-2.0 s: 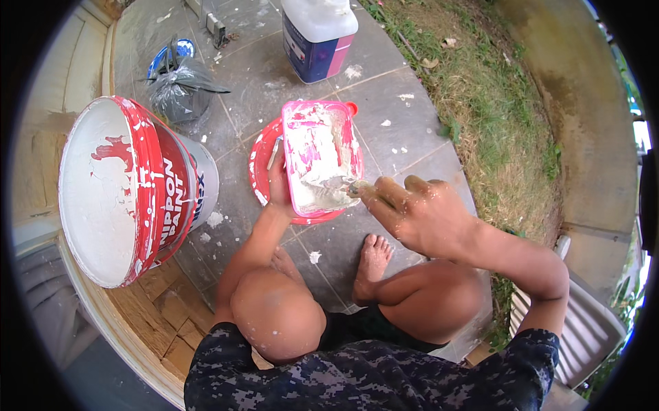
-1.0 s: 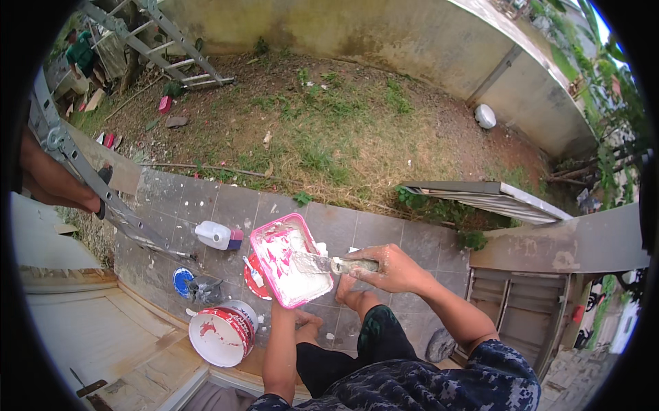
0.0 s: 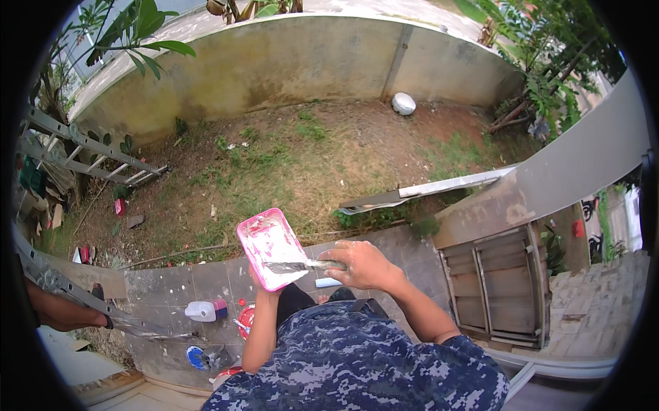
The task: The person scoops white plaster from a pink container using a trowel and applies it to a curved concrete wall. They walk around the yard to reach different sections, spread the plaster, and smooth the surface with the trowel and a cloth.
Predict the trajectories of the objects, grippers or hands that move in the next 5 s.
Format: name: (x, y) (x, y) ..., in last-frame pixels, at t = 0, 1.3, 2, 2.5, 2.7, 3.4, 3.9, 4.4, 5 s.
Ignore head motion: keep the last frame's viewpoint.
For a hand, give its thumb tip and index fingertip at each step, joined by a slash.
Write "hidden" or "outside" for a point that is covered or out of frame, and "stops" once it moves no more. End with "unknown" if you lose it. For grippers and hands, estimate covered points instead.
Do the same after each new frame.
pink plastic container of plaster: (272, 249) (158, 193) (141, 170) (132, 196) (113, 198) (86, 213) (63, 217) (57, 211) (50, 195)
putty knife (trowel): (307, 265) (159, 160) (157, 154) (141, 174) (119, 177) (102, 196) (55, 199) (45, 197) (45, 185)
left hand: (255, 250)/(276, 235) (149, 199)/(157, 181) (137, 167)/(147, 161) (128, 204)/(129, 194) (110, 209)/(109, 198) (83, 227)/(83, 218) (60, 228)/(61, 218) (54, 220)/(56, 211) (47, 203)/(49, 194)
right hand: (330, 272)/(323, 256) (168, 152)/(167, 146) (150, 132)/(148, 137) (166, 146)/(171, 147) (186, 152)/(192, 151) (102, 181)/(104, 182) (56, 193)/(55, 191) (46, 194)/(45, 193) (45, 181)/(45, 181)

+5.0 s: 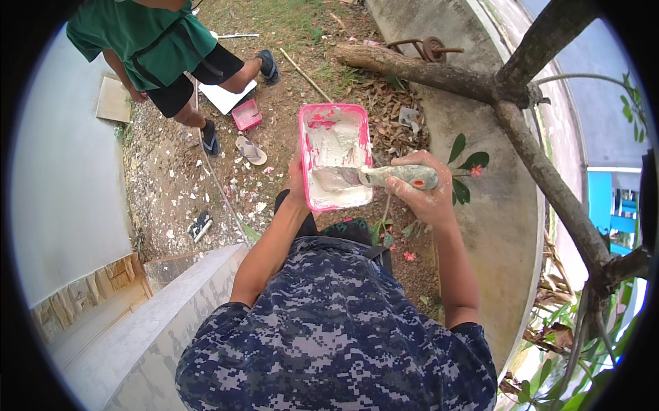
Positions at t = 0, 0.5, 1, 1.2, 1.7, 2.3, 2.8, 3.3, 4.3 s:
pink plastic container of plaster: (336, 157) (347, 109) (351, 46) (340, 25) outside outside outside outside outside
putty knife (trowel): (371, 177) (369, 124) (392, 45) (381, 20) outside outside outside outside outside
left hand: (299, 142)/(340, 134) (315, 95)/(351, 91) (320, 37)/(354, 35) (312, 18)/(342, 16) outside outside outside outside outside
right hand: (390, 182)/(395, 163) (382, 155)/(374, 129) (393, 49)/(403, 42) (388, 18)/(392, 19) outside outside outside outside outside

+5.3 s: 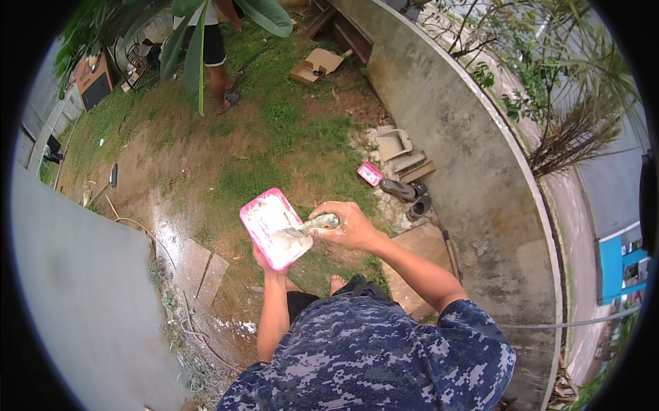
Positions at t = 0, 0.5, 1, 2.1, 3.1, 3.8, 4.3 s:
pink plastic container of plaster: (276, 229) (199, 220) (162, 217) (143, 126) (103, 121) (96, 110) (90, 108)
putty knife (trowel): (305, 228) (207, 212) (169, 205) (148, 112) (107, 109) (98, 104) (91, 99)
left hand: (252, 234)/(268, 213) (179, 228)/(191, 208) (151, 227)/(160, 210) (131, 137)/(140, 123) (97, 128)/(100, 120) (90, 119)/(95, 110) (86, 115)/(89, 108)
right hand: (313, 234)/(311, 218) (216, 216)/(211, 204) (178, 209)/(170, 200) (149, 112)/(152, 108) (109, 106)/(110, 105) (98, 102)/(100, 100) (92, 98)/(93, 96)

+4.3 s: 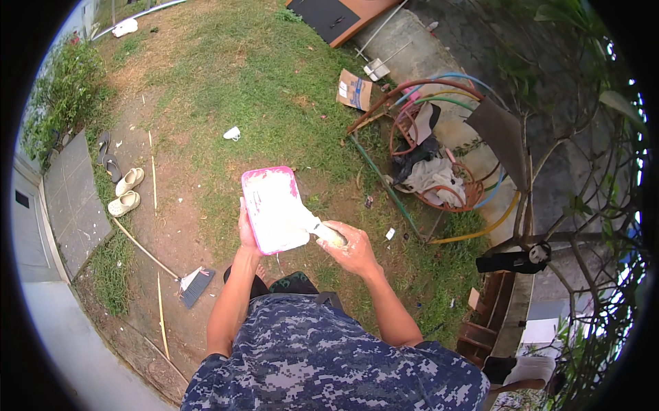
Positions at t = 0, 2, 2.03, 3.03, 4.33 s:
pink plastic container of plaster: (275, 210) (364, 21) (365, 21) (372, 34) (385, 25)
putty knife (trowel): (315, 226) (382, 20) (383, 21) (384, 33) (404, 24)
left hand: (244, 198)/(272, 188) (359, 12)/(366, 19) (360, 13)/(367, 20) (374, 31)/(374, 38) (381, 19)/(385, 24)
right hand: (322, 245)/(327, 225) (383, 20)/(386, 23) (383, 21)/(386, 24) (385, 32)/(385, 36) (404, 25)/(406, 26)

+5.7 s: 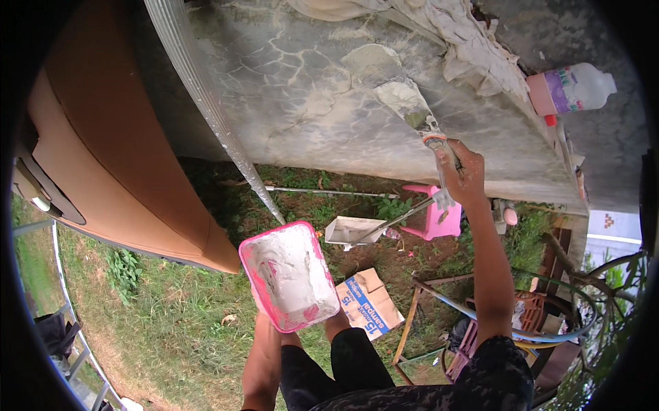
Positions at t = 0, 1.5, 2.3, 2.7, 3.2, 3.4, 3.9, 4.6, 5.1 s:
pink plastic container of plaster: (289, 276) (294, 282) (298, 282) (300, 281) (303, 282) stops
putty knife (trowel): (428, 129) (401, 114) (400, 121) (391, 133) (395, 126) (388, 140) (402, 140) (383, 118) (372, 146)
right hand: (431, 142)/(435, 136) (399, 138)/(399, 135) (401, 142)/(406, 133) (402, 157)/(404, 132) (403, 151)/(395, 132) (403, 158)/(395, 142) (407, 157)/(404, 139) (397, 149)/(391, 131) (381, 174)/(381, 147)

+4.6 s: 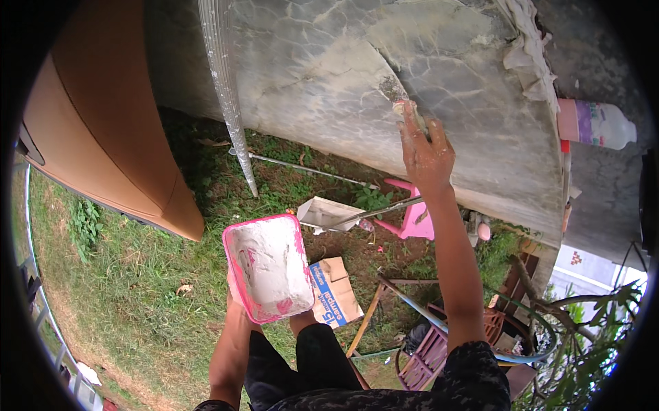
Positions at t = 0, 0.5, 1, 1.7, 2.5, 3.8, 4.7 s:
putty knife (trowel): (399, 99) (380, 125) (400, 103) (404, 108) (394, 124) (388, 106) (363, 106)
right hand: (405, 135)/(406, 114) (384, 159)/(390, 129) (409, 126)/(413, 112) (404, 124)/(414, 120) (397, 145)/(406, 131) (387, 129)/(403, 120) (374, 130)/(387, 119)

